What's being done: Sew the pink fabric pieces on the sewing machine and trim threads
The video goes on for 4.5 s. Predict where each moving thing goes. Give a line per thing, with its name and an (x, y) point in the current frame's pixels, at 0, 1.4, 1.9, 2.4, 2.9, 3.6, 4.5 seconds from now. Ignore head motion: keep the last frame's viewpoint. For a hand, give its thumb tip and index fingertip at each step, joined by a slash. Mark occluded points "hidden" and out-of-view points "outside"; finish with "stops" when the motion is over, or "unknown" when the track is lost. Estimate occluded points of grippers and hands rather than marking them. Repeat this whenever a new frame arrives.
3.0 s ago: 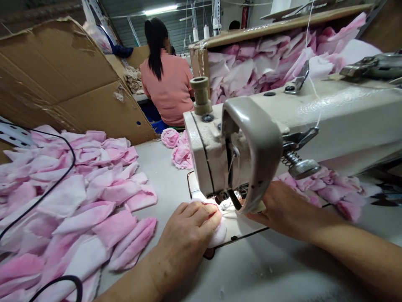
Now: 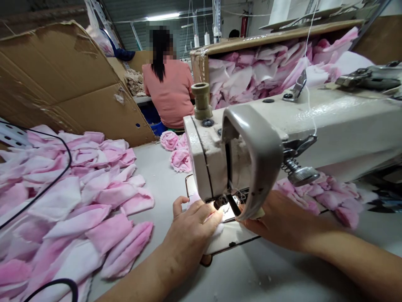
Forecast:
pink and white fabric flower: (197, 204) (195, 199) (193, 192) (193, 190) (195, 190) (201, 213) (201, 213)
small pink fabric petal: hidden hidden hidden hidden hidden (256, 244) (226, 265)
metal tweezers: (231, 219) (226, 217) (225, 212) (225, 210) (308, 186) (280, 245) (246, 265)
left hand: (210, 227)/(223, 219) (210, 219)/(223, 211) (207, 240)/(220, 212) (209, 227)/(220, 212) (204, 228)/(223, 215) (226, 252)/(237, 237) (227, 273)/(229, 282)
right hand: (248, 211)/(249, 220) (238, 214)/(237, 219) (237, 209)/(235, 213) (240, 207)/(242, 214) (325, 190)/(334, 195) (301, 250)/(294, 248) (253, 279)/(255, 284)

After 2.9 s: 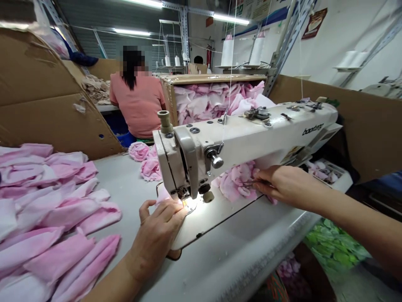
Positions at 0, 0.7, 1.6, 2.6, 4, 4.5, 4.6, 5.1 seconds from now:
pink and white fabric flower: (165, 195) (169, 210) (169, 210) (175, 206) (179, 215) (176, 209) (176, 211) (164, 196)
small pink fabric petal: hidden (213, 229) (192, 253) hidden (182, 284) (187, 223) (190, 216) (185, 220)
metal tweezers: (250, 182) (229, 224) (207, 248) hidden (192, 267) (200, 230) (201, 223) (213, 241)
left hand: (175, 230)/(191, 214) (191, 240)/(199, 227) (192, 258)/(194, 268) (167, 233)/(176, 232) (178, 216)/(180, 218) (177, 214)/(181, 215) (177, 214)/(181, 213) (181, 213)/(183, 220)
right hand: (258, 183)/(265, 186) (240, 222)/(239, 225) (211, 256)/(215, 262) (183, 257)/(181, 248) (195, 264)/(196, 262) (200, 231)/(207, 241) (197, 229)/(205, 237) (193, 223)/(195, 240)

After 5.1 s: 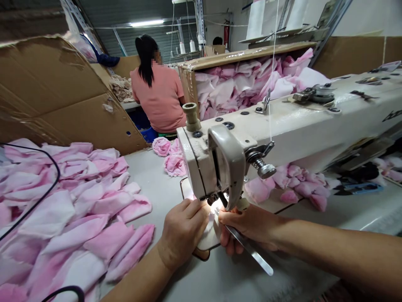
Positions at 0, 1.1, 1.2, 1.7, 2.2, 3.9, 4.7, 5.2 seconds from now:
pink and white fabric flower: (190, 195) (188, 193) (188, 194) (188, 193) (188, 195) (189, 194) (208, 216) (210, 215)
metal tweezers: (245, 245) (247, 224) (247, 224) (253, 221) hidden (238, 217) hidden hidden
right hand: (220, 221)/(224, 242) (223, 213)/(231, 226) (223, 213)/(231, 226) (222, 213)/(236, 227) unknown

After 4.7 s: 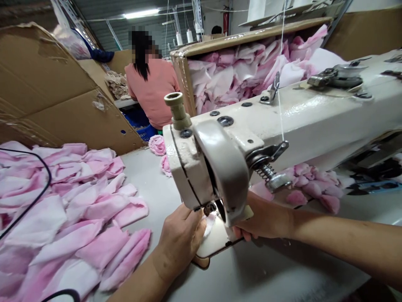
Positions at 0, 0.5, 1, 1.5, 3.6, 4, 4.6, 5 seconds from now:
pink and white fabric flower: (207, 221) (209, 221) (208, 223) (208, 222) (187, 199) (187, 199) (187, 198) (190, 202)
left hand: (201, 217)/(206, 215) (204, 218)/(205, 222) (204, 217)/(206, 220) (202, 218)/(207, 218) (198, 225)/(207, 234) (203, 231)/(209, 224) (205, 220)/(212, 218) (210, 223)/(216, 222)
right hand: (233, 222)/(238, 233) (232, 221)/(235, 233) (235, 226)/(238, 234) (234, 223)/(233, 229) (246, 207)/(249, 217) (241, 207)/(248, 214) (244, 205)/(254, 217) (238, 208)/(246, 215)

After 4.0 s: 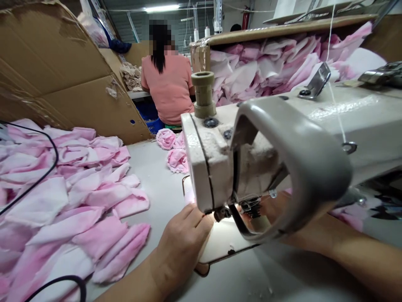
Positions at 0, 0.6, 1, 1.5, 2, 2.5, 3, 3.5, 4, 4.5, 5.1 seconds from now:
pink and white fabric flower: (190, 196) (192, 196) (194, 201) (194, 200) (191, 198) (191, 201) (190, 199) (191, 197) (201, 220) (201, 212) (208, 223)
left hand: (204, 233)/(212, 226) (209, 222)/(216, 221) (214, 226)/(220, 225) (214, 224)/(219, 222) (216, 223)/(217, 226) (214, 229)/(214, 234) (213, 227)/(210, 234) (212, 223)/(215, 227) (201, 225)/(207, 223) (205, 224)/(200, 223) (204, 225)/(209, 230)
right hand: (249, 213)/(256, 222) (252, 212)/(262, 225) (245, 214)/(253, 222) (244, 213)/(256, 225) (244, 219)/(243, 224) (247, 220)/(250, 232) (247, 215)/(257, 232) (244, 212)/(250, 223) (237, 222)/(240, 230) (237, 228)/(247, 240) (241, 227)/(251, 241)

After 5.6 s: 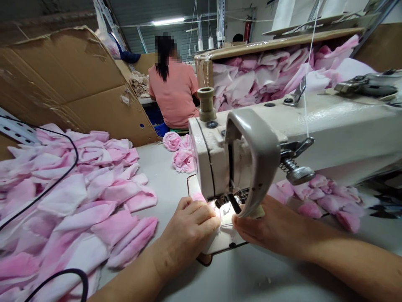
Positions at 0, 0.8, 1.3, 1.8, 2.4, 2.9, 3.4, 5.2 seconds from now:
pink and white fabric flower: (202, 203) (198, 195) (198, 197) (202, 198) (210, 212) (214, 219) (216, 219) (202, 204)
metal tweezers: (227, 225) (227, 212) (227, 212) (226, 208) (224, 219) (225, 227) (228, 226) hidden
left hand: (215, 234)/(221, 227) (216, 234)/(220, 214) (196, 216)/(211, 213) (201, 213)/(205, 220) (208, 215)/(210, 218) (208, 211)/(206, 220) (211, 215)/(210, 225) (212, 218)/(220, 216)
right hand: (240, 221)/(248, 234) (237, 211)/(242, 224) (237, 209)/(239, 217) (233, 211)/(238, 217) (234, 216)/(237, 225) (234, 226)/(242, 234) (237, 225)/(248, 236) (238, 203)/(240, 208)

